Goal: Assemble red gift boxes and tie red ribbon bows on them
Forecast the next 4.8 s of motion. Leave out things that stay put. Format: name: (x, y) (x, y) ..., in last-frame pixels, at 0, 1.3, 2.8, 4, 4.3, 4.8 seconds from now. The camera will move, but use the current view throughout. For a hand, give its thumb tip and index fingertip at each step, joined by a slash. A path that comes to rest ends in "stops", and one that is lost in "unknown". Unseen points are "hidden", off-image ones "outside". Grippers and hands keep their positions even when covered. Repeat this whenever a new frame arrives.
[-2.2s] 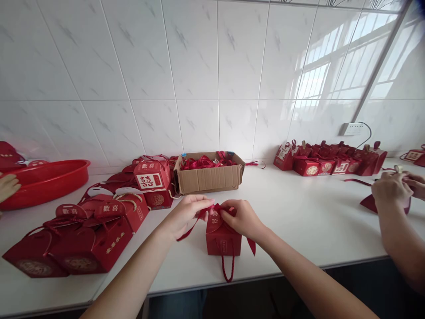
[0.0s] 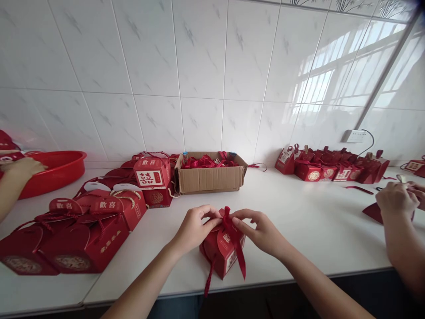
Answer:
red gift box with white double-happiness panel: (222, 248) (223, 246) (227, 244) (224, 228) stops
left hand: (221, 218)/(221, 220) (221, 219)/(219, 224) (231, 215)/(219, 218) (224, 215)/(216, 220) stops
right hand: (233, 220)/(227, 224) (238, 225)/(220, 231) (233, 210)/(238, 207) (233, 204)/(243, 204) (234, 202)/(244, 202) (230, 204)/(237, 214)

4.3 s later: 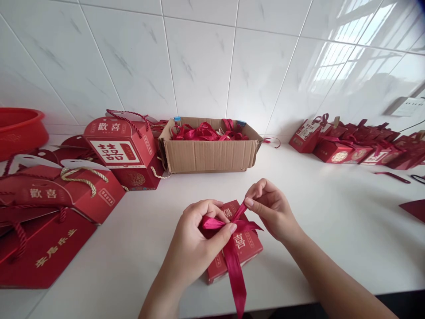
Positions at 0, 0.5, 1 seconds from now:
left hand: (231, 223)/(218, 228) (233, 221)/(215, 230) (231, 220)/(211, 234)
right hand: (247, 200)/(261, 199) (241, 204)/(250, 217) (244, 197)/(253, 212)

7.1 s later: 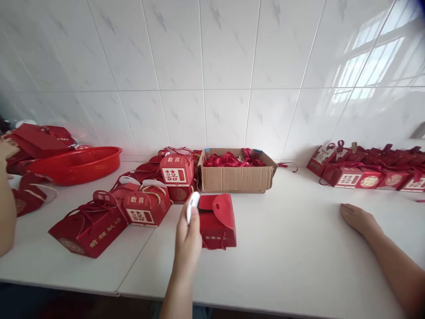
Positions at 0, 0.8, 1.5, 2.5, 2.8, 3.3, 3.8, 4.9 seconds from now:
red gift box with gold lettering: (215, 222) (239, 222) (241, 218) (243, 219) (244, 217) (243, 218) (244, 218) (249, 222)
red satin ribbon: hidden hidden (282, 215) (262, 218) (261, 213) (265, 214) (264, 215) (269, 226)
left hand: (196, 207)/(194, 198) (236, 228)/(221, 196) (253, 226)/(242, 205) (236, 210)/(241, 208) (237, 209)/(240, 205) (238, 213)/(239, 207) (240, 214)/(240, 212) (241, 212)/(246, 210)

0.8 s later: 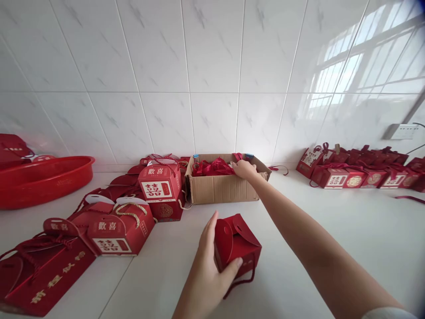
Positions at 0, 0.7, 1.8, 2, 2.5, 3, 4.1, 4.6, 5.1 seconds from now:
red gift box with gold lettering: (238, 245) (240, 243) (243, 245) (243, 241) (242, 239) (243, 241) (249, 246) (245, 246) (244, 248)
red satin ribbon: hidden (291, 241) (266, 244) (263, 236) (267, 233) (266, 235) (273, 249) (257, 215) (262, 237)
left hand: (235, 254)/(214, 214) (255, 253)/(241, 225) (233, 233)/(240, 230) (234, 231)/(237, 226) (235, 233)/(236, 225) (238, 235)/(237, 232) (239, 233)/(245, 231) (237, 233)/(233, 226) (226, 231)/(223, 225)

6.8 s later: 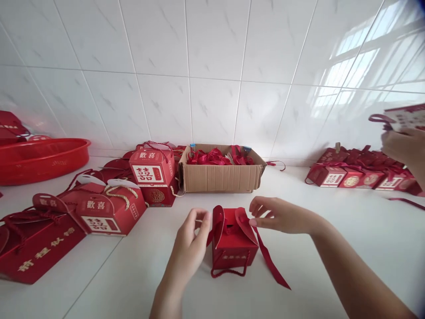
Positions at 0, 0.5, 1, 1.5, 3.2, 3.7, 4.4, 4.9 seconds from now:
red gift box with gold lettering: (233, 239) (233, 239) (237, 235) (242, 229) (241, 218) (241, 218) (241, 207) (244, 175)
red satin ribbon: (254, 229) (254, 222) (258, 221) (262, 215) (254, 207) (249, 209) (251, 193) (250, 169)
left hand: (210, 214)/(210, 219) (210, 225)/(197, 239) (218, 226)/(208, 249) (219, 221)/(213, 245) (231, 248)/(227, 274) (211, 218)/(210, 209) (229, 153)/(233, 162) (238, 146)/(236, 157)
right hand: (252, 223)/(254, 218) (261, 220)/(274, 226) (261, 217)/(259, 222) (265, 206)/(255, 205) (287, 218)/(275, 221) (268, 211)/(254, 209) (289, 177)/(283, 185) (271, 139)/(265, 146)

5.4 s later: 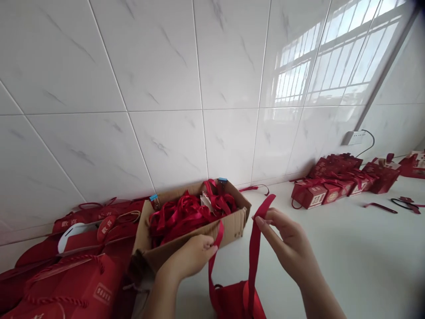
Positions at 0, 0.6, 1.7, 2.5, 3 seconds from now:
red gift box with gold lettering: (238, 303) (239, 310) (234, 305) (218, 258) (217, 248)
red satin ribbon: (252, 279) (250, 284) (244, 279) (218, 240) (218, 237)
open cardboard box of ribbons: (193, 226) (191, 222) (200, 211) stops
left hand: (221, 247)/(208, 254) (207, 237)/(196, 250) (196, 221)/(199, 233) (182, 207)/(181, 214) (188, 202)/(194, 210)
right hand: (258, 220)/(255, 230) (252, 225)/(253, 236) (244, 230)/(247, 242) (245, 199)/(242, 200) (248, 194)/(243, 192)

